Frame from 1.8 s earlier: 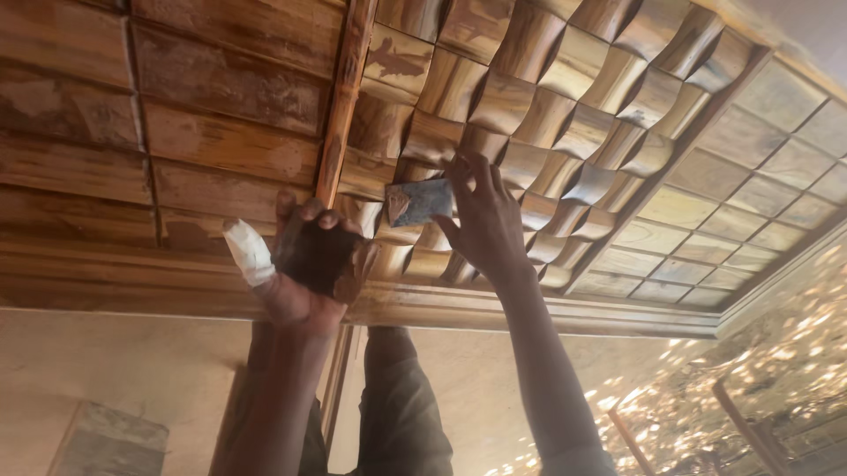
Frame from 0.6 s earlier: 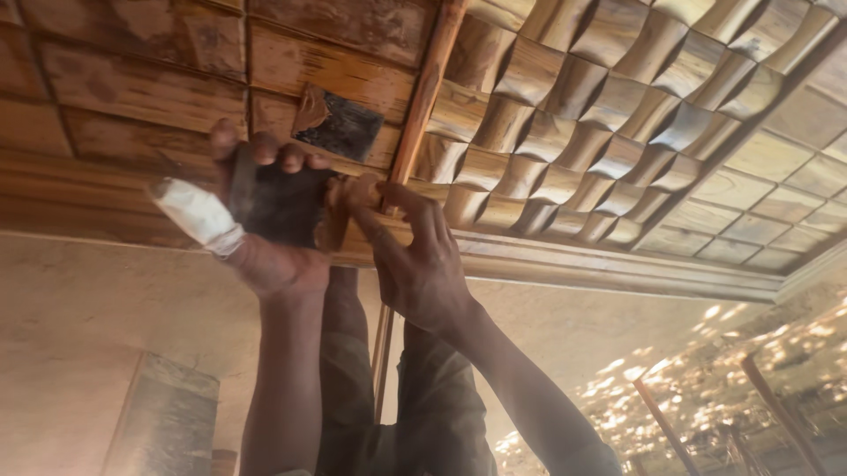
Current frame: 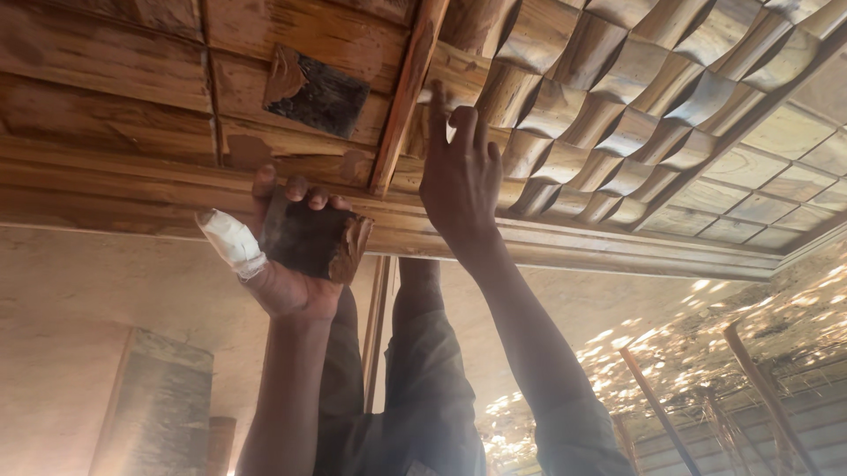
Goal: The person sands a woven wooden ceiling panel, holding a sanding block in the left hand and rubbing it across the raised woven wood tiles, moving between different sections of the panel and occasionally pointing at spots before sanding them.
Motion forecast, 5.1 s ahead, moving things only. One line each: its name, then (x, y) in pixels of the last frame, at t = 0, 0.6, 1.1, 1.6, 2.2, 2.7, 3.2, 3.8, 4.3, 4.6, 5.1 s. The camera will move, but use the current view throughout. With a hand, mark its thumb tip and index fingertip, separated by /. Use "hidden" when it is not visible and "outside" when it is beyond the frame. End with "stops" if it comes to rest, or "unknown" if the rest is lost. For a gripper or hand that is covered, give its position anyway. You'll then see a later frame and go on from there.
dark metal scraper with a thick lump of brown putty: (314, 241) (327, 254) (309, 249) (303, 255) (315, 267) (349, 277) (370, 269) (371, 290) (371, 339) (382, 301) (397, 314)
left hand: (206, 227)/(269, 184) (228, 236)/(287, 207) (211, 219)/(280, 185) (200, 220)/(274, 192) (247, 245)/(282, 206) (257, 254)/(321, 220) (294, 270)/(326, 225) (303, 304)/(325, 263) (325, 358)/(330, 325) (354, 338)/(347, 313) (383, 356)/(371, 325)
right hand: (445, 145)/(443, 89) (432, 131)/(470, 85) (437, 137)/(473, 90) (461, 130)/(493, 96) (443, 136)/(452, 83) (440, 133)/(466, 78) (434, 137)/(425, 87) (455, 222)/(429, 200) (426, 330)/(397, 320) (466, 259)/(451, 251) (484, 107)/(478, 60)

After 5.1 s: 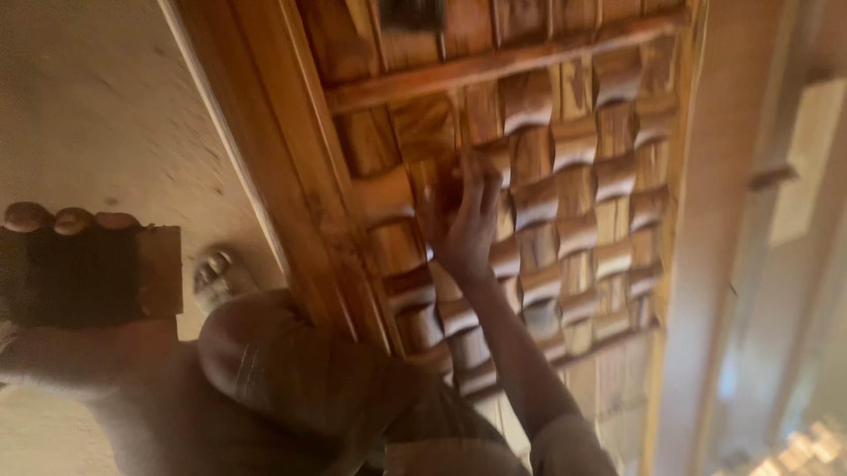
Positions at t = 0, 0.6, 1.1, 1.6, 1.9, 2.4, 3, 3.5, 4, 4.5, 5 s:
dark metal scraper with a thick lump of brown putty: (90, 275) (128, 201) (134, 187) (131, 185) (138, 179) (163, 167) (133, 171) (131, 163) (191, 161) (127, 165) (150, 164)
left hand: outside/(13, 242) outside/(62, 155) outside/(63, 139) outside/(47, 147) outside/(57, 133) (30, 170)/(100, 110) outside/(72, 114) outside/(73, 100) (35, 117)/(110, 53) outside/(81, 124) (27, 174)/(77, 98)
right hand: (432, 188)/(467, 149) (413, 189)/(423, 152) (422, 170)/(437, 119) (424, 153)/(426, 137) (410, 181)/(409, 159) (426, 169)/(470, 121) (406, 170)/(440, 109) (408, 159)/(431, 103) (261, 234)/(236, 151) (374, 179)/(387, 122) (385, 174)/(390, 130)

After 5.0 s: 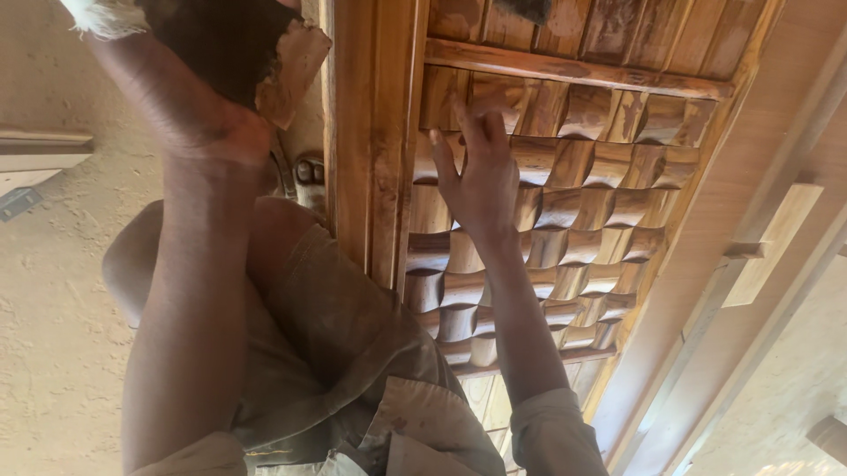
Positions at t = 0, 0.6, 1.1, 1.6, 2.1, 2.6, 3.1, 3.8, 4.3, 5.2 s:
dark metal scraper with a thick lump of brown putty: (232, 44) (235, 48) (212, 46) (203, 83) (152, 154) outside outside outside (36, 271) (207, 277)
left hand: (122, 4)/outside (75, 3)/outside outside outside (25, 22)/(157, 64) outside/(62, 21) outside/(36, 3) outside/(48, 63) outside/(91, 174) (136, 151)/(235, 172)
right hand: (436, 137)/(455, 98) (439, 152)/(459, 102) (440, 163)/(440, 129) (427, 155)/(470, 119) (392, 171)/(424, 144) (377, 151)/(412, 145) (377, 182)/(421, 171) (368, 190)/(420, 180) (366, 203)/(413, 174) (262, 368)/(342, 292)

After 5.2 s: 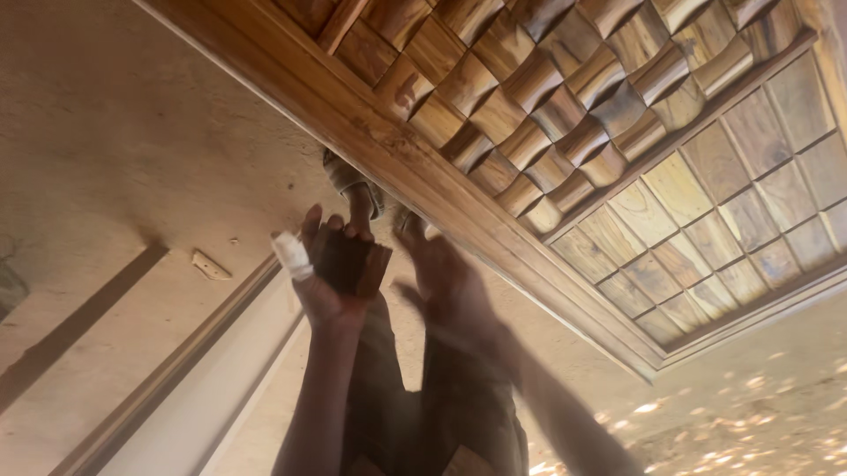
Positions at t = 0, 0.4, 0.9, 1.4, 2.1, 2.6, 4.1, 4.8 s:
dark metal scraper with a thick lump of brown putty: (349, 263) (363, 225) (282, 159) (258, 140) (254, 142) (255, 136) (282, 104) (231, 73)
left hand: (279, 238)/(319, 210) (308, 175)/(344, 155) (239, 85)/(296, 102) (231, 54)/(283, 88) (229, 52)/(282, 91) (230, 41)/(285, 84) (228, 7)/(292, 37) outside/(249, 6)
right hand: (395, 288)/(399, 229) (411, 272)/(421, 242) (373, 150)/(422, 132) (354, 137)/(405, 130) (369, 130)/(428, 137) (373, 133)/(427, 140) (367, 102)/(419, 73) (367, 85)/(415, 72)

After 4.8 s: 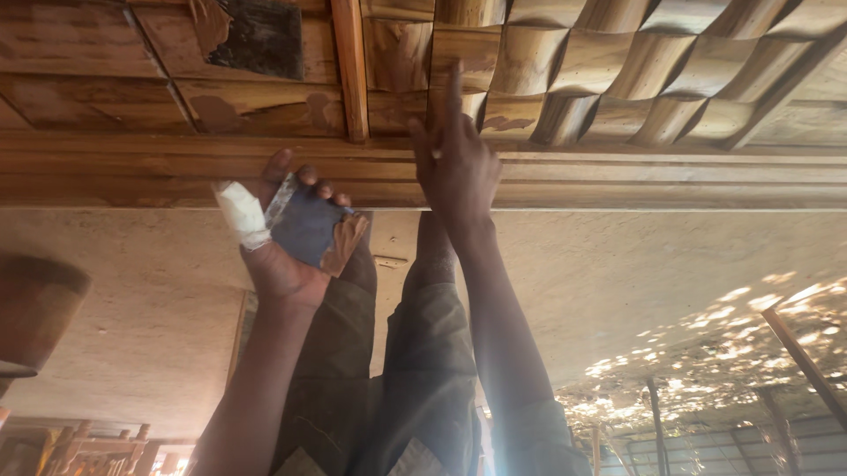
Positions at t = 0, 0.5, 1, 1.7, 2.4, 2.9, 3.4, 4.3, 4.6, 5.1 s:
dark metal scraper with a thick lump of brown putty: (315, 227) (310, 209) (331, 163) (344, 183) (347, 163) (371, 85) (353, 86) (354, 91) (338, 78) (329, 90)
left hand: (226, 192)/(286, 159) (215, 174)/(279, 141) (237, 118)/(297, 80) (257, 133)/(318, 103) (257, 109)/(322, 82) (300, 5)/outside (274, 5)/outside (269, 12)/outside outside (237, 9)/outside
right hand: (415, 116)/(454, 71) (402, 148)/(415, 110) (419, 191)/(432, 165) (461, 125)/(497, 84) (478, 98)/(528, 52) (397, 171)/(408, 120) (465, 72)/(547, 18) (418, 135)/(434, 72) (398, 148)/(410, 123) (496, 12)/outside

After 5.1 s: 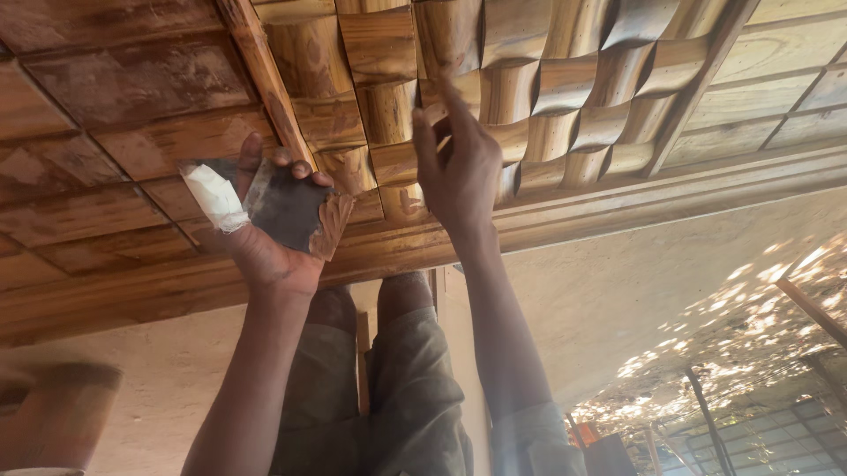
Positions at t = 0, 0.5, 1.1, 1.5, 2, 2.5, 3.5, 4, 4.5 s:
dark metal scraper with a thick lump of brown putty: (296, 210) (311, 196) (298, 183) (284, 190) (288, 193) (297, 187) (249, 143) (248, 148) (251, 151)
left hand: (216, 175)/(255, 141) (223, 155)/(275, 121) (213, 145)/(257, 107) (187, 153)/(237, 112) (188, 154)/(247, 120) (198, 148)/(255, 111) (128, 101)/(185, 54) (125, 105)/(187, 59) (133, 114)/(191, 66)
right hand: (421, 115)/(442, 73) (424, 109)/(462, 65) (358, 223)/(356, 179) (416, 103)/(455, 48) (407, 88)/(442, 31) (417, 52)/outside (349, 155)/(354, 144) (410, 31)/outside (418, 24)/(419, 8)

